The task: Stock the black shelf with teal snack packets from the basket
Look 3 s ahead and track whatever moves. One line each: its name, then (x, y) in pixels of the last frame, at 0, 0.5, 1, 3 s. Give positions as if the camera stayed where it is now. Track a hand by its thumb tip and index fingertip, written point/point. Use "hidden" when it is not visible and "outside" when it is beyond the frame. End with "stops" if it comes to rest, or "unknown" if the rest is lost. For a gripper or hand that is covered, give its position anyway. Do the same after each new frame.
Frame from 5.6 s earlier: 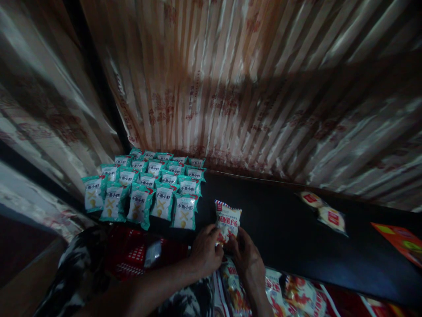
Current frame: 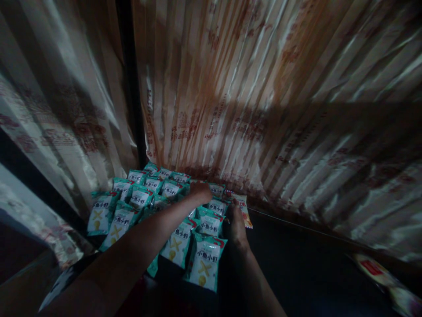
white and red snack packet: hidden (155, 309) (155, 309) (131, 304)
left hand: (207, 194)/(208, 194) (232, 214)/(231, 206) (265, 298)/(273, 275) (140, 286)/(139, 287)

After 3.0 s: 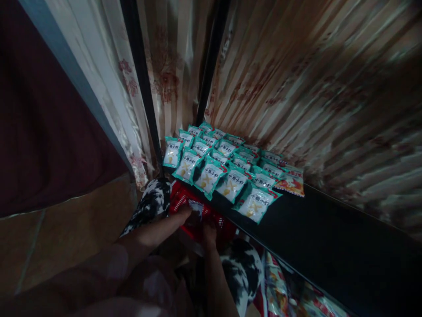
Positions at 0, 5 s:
white and red snack packet: (196, 210) (269, 272)
left hand: (196, 207)/(193, 207) (240, 218)/(240, 221)

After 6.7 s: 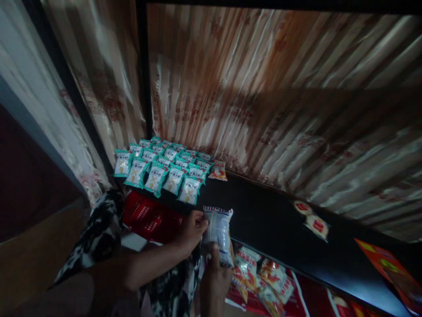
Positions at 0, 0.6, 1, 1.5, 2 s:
white and red snack packet: (218, 233) (223, 233) (222, 229) (212, 217) (219, 215)
left hand: (206, 220)/(205, 216) (214, 224)/(215, 223) (217, 223)/(216, 222) (219, 223)/(216, 214) (220, 218)/(217, 211)
right hand: (209, 251)/(210, 245) (219, 247)/(232, 240) unknown

